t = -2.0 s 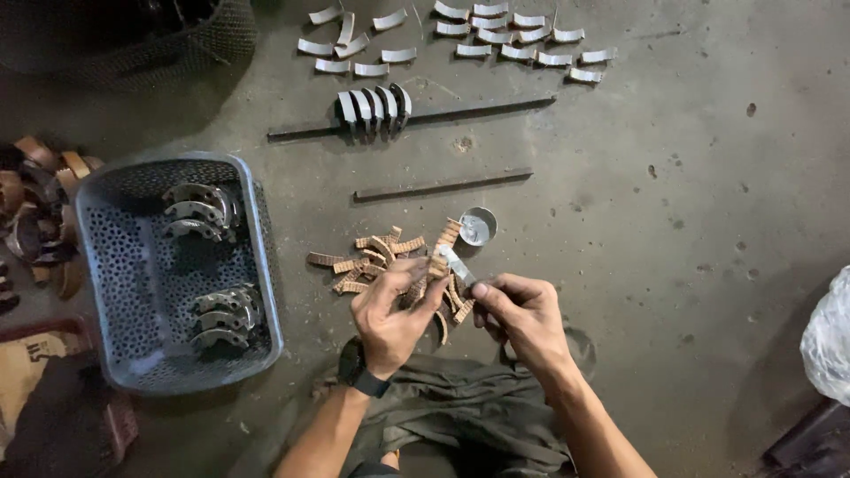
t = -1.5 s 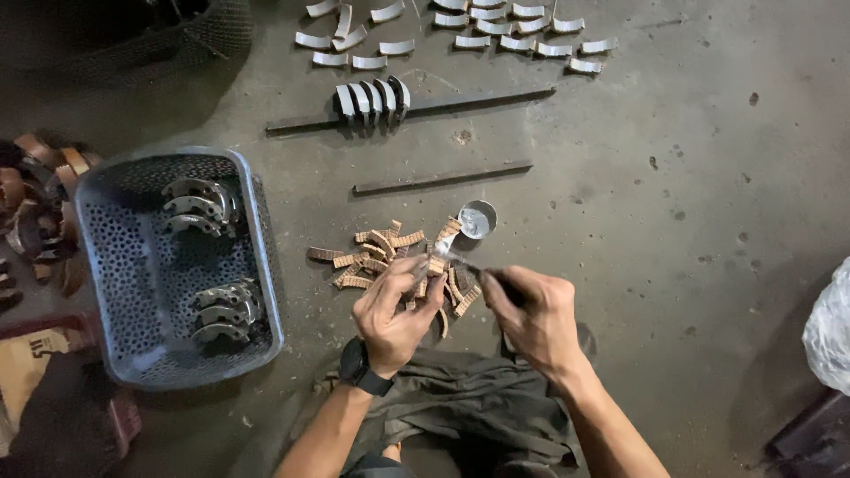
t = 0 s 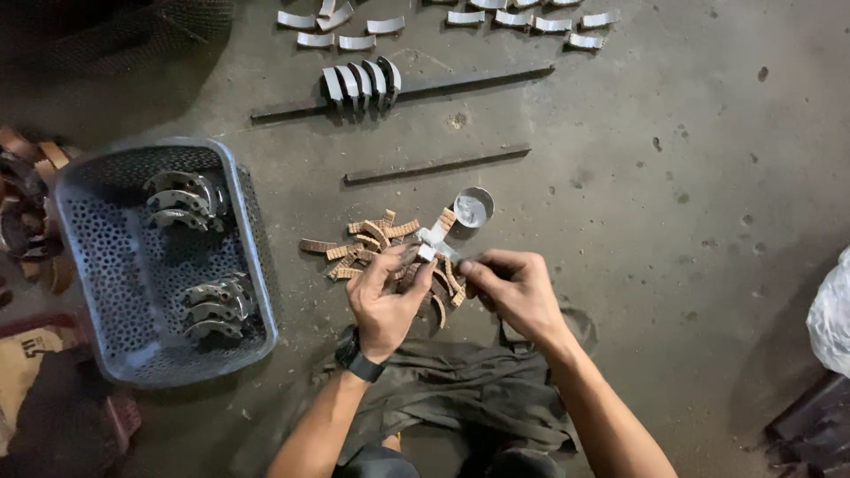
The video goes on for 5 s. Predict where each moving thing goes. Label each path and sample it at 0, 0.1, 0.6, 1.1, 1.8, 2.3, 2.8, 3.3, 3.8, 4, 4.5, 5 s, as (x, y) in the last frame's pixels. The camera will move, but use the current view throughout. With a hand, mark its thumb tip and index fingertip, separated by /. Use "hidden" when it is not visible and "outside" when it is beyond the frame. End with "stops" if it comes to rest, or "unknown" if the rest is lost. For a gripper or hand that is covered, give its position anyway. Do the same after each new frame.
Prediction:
flat metal glue spatula: (458, 260) (461, 255) (475, 247) (573, 211) (572, 213) (474, 247) (452, 257) (444, 271) (450, 262) (459, 248) (446, 239) (450, 224)
curved brown brake lining: (436, 234) (431, 234) (440, 241) (476, 152) (567, 72) stops
curved brown brake lining: hidden hidden hidden hidden hidden hidden (362, 243) (413, 245) (413, 247) (416, 252) (423, 285) (431, 267)
left hand: (428, 267)/(411, 254) (426, 265)/(407, 257) (435, 270)/(416, 265) (457, 173)/(447, 155) (498, 121)/(481, 129) (381, 227)/(377, 223) (350, 248)/(353, 239) (417, 274)/(395, 266) (416, 275)/(397, 274) (419, 280)/(398, 281) (410, 265)/(418, 247) (422, 287)/(411, 268)
right hand: (465, 266)/(463, 276) (470, 262)/(468, 273) (483, 253)/(485, 251) (577, 224)/(563, 228) (576, 223)/(564, 225) (487, 264)/(482, 264) (462, 271)/(458, 279) (455, 279)/(451, 293) (458, 270)/(461, 264) (467, 256)/(464, 255) (461, 262)/(459, 248) (458, 247)/(454, 243)

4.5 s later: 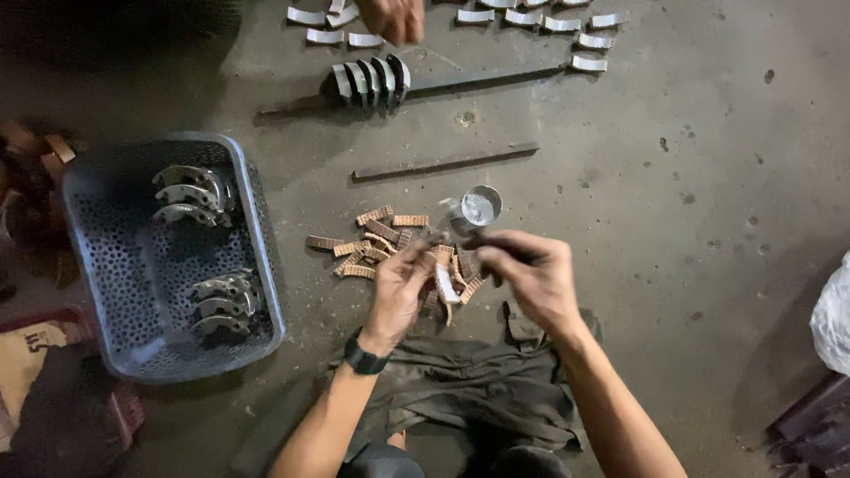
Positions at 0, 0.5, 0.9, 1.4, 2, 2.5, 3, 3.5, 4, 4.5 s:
flat metal glue spatula: (467, 231) (472, 216) (461, 256) (465, 258) (475, 250) (592, 210) (621, 212) (518, 224) (508, 230) (508, 238)
curved brown brake lining: (445, 276) (455, 258) (430, 236) (434, 242) (440, 251) (454, 185) (554, 92) (577, 99) stops
left hand: (429, 257)/(437, 239) (442, 279)/(432, 259) (424, 263)/(409, 254) (427, 268)/(410, 266) (439, 278)/(420, 274) (450, 203)/(438, 188) (540, 93)/(536, 75) (460, 255)/(440, 189) (481, 243)/(493, 182) (434, 278)/(404, 230)
right hand: (483, 254)/(481, 240) (480, 238)/(476, 235) (467, 267)/(471, 247) (475, 262)/(472, 272) (484, 256)/(483, 255) (597, 221)/(579, 228) (627, 223)/(608, 227) (531, 236)/(533, 231) (520, 233)/(521, 236) (515, 245)/(518, 240)

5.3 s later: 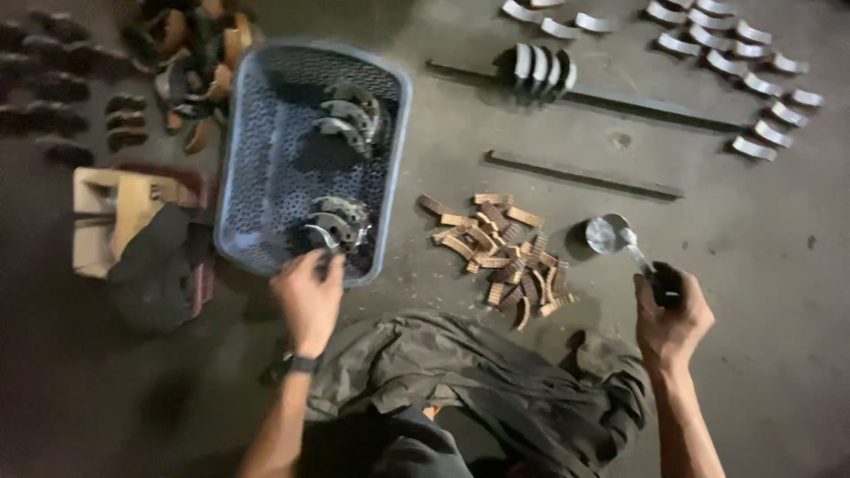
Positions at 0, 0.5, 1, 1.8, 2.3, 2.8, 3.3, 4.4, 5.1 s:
flat metal glue spatula: (644, 264) (688, 286) (619, 339) (644, 341) (650, 331) (709, 331) (738, 317) (628, 272) (603, 285)
curved metal brake shoe: (321, 238) (500, 268) (617, 294) (639, 299) (629, 322) (626, 293) (719, 122) (740, 117) (740, 117)
left hand: (340, 258)/(326, 254) (496, 315)/(499, 295) (589, 342)/(581, 313) (600, 346)/(593, 317) (578, 355)/(591, 333) (586, 338)/(592, 321) (700, 152)/(691, 153) (319, 167)/(310, 164) (358, 238)/(338, 236)
right hand: (644, 273)/(660, 270) (707, 298)/(681, 296) (637, 354)/(627, 358) (665, 361)/(663, 349) (672, 348)/(663, 340) (717, 339)/(704, 331) (730, 327)/(722, 317) (634, 289)/(643, 278) (610, 299)/(618, 283)

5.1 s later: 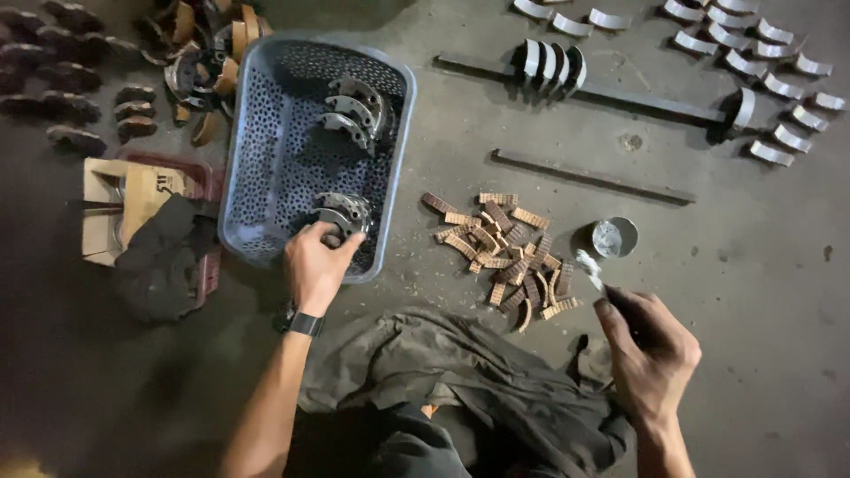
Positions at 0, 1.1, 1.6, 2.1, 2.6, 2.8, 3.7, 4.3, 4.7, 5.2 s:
flat metal glue spatula: (602, 288) (646, 323) (653, 350) (658, 338) (736, 323) (715, 323) (669, 307) (618, 315) (638, 317) (661, 320)
curved metal brake shoe: (332, 231) (633, 311) (646, 311) (645, 334) (650, 269) (687, 154) (749, 127) stops
curved metal brake shoe: hidden hidden hidden hidden hidden hidden hidden (338, 229) (556, 273) (640, 307)
left hand: (358, 236)/(339, 233) (591, 351)/(589, 331) (597, 353)/(587, 327) (580, 360)/(586, 334) (596, 304)/(603, 293) (649, 181)/(643, 185) (476, 128)/(469, 110) (351, 235)/(343, 234) (533, 308)/(530, 289) (599, 345)/(587, 313)
right hand: (608, 303)/(617, 287) (658, 347)/(646, 339) (669, 368)/(668, 357) (681, 355)/(671, 341) (742, 339)/(717, 335) (716, 336)/(695, 329) (677, 320)/(662, 320) (626, 332)/(629, 318) (673, 334)/(663, 328) (680, 340)/(665, 336)

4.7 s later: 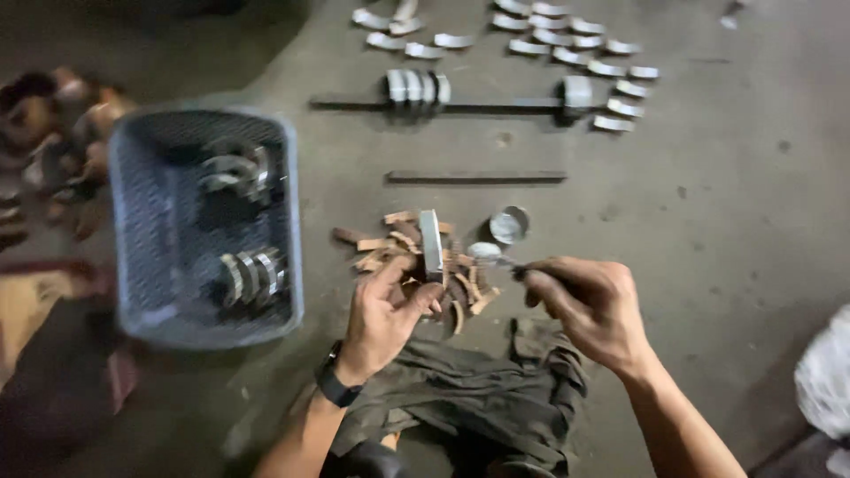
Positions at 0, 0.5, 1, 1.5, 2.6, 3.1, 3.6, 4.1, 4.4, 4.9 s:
flat metal glue spatula: (511, 266) (532, 263) (535, 289) (546, 273) (614, 261) (533, 240) (490, 263) (500, 282) (505, 314) (521, 297)
curved metal brake shoe: (432, 247) (491, 253) (503, 255) (514, 285) (551, 100) (567, 97) stops
curved metal brake shoe: hidden (241, 279) (241, 279) (241, 279) (241, 279) (239, 278) (238, 277) (256, 275) (433, 286) (475, 290)
left hand: (434, 286)/(430, 271) (489, 299)/(476, 276) (496, 306)/(476, 280) (488, 324)/(491, 296) (541, 126)/(536, 115) (357, 161)/(349, 151) (236, 311)/(227, 286) (274, 309)/(267, 295) (440, 336)/(438, 300) (473, 337)/(473, 304)
right hand: (539, 271)/(533, 269) (548, 275)/(540, 276) (553, 301)/(552, 293) (565, 281)/(557, 277) (617, 269)/(601, 267) (538, 248)/(542, 240) (493, 273)/(499, 256) (506, 293)/(511, 274) (532, 317)/(527, 315) (536, 311)/(532, 308)

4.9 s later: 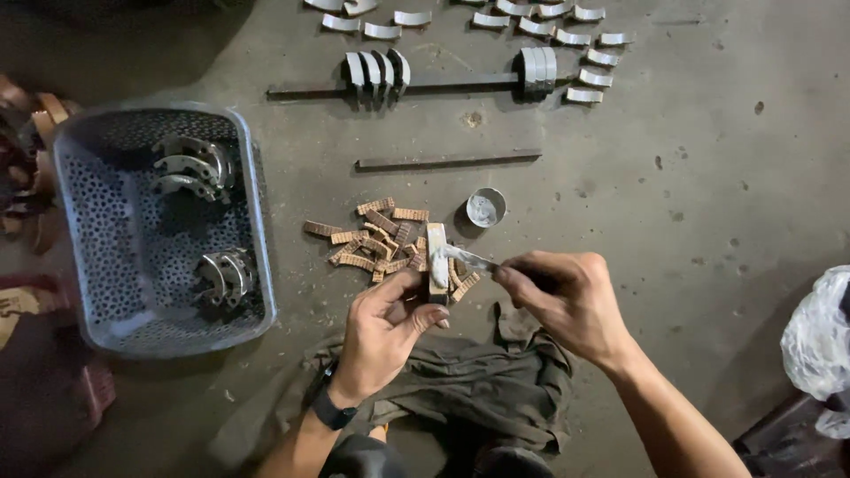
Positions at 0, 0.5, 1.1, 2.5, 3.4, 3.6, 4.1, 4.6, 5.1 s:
flat metal glue spatula: (486, 266) (485, 290) (512, 274) (524, 234) (468, 255) (471, 261) (475, 305) (482, 306) (499, 291)
curved metal brake shoe: (437, 260) (448, 261) (477, 294) (518, 69) stops
curved metal brake shoe: (214, 276) (214, 276) (214, 276) hidden (212, 284) (268, 293) (452, 275) (445, 271) (462, 291)
left hand: (440, 308)/(439, 276) (452, 314)/(435, 295) (459, 337)/(451, 309) (398, 140)/(393, 121) (216, 313)/(208, 299) (283, 324)/(281, 309) (455, 331)/(442, 302) (449, 325)/(435, 298) (451, 333)/(445, 306)
right hand: (501, 278)/(498, 275) (503, 303)/(501, 292) (527, 281)/(522, 281) (534, 242)/(526, 249) (476, 262)/(480, 249) (480, 271)/(488, 254) (495, 313)/(494, 318) (507, 318)/(504, 307) (519, 297)/(518, 291)

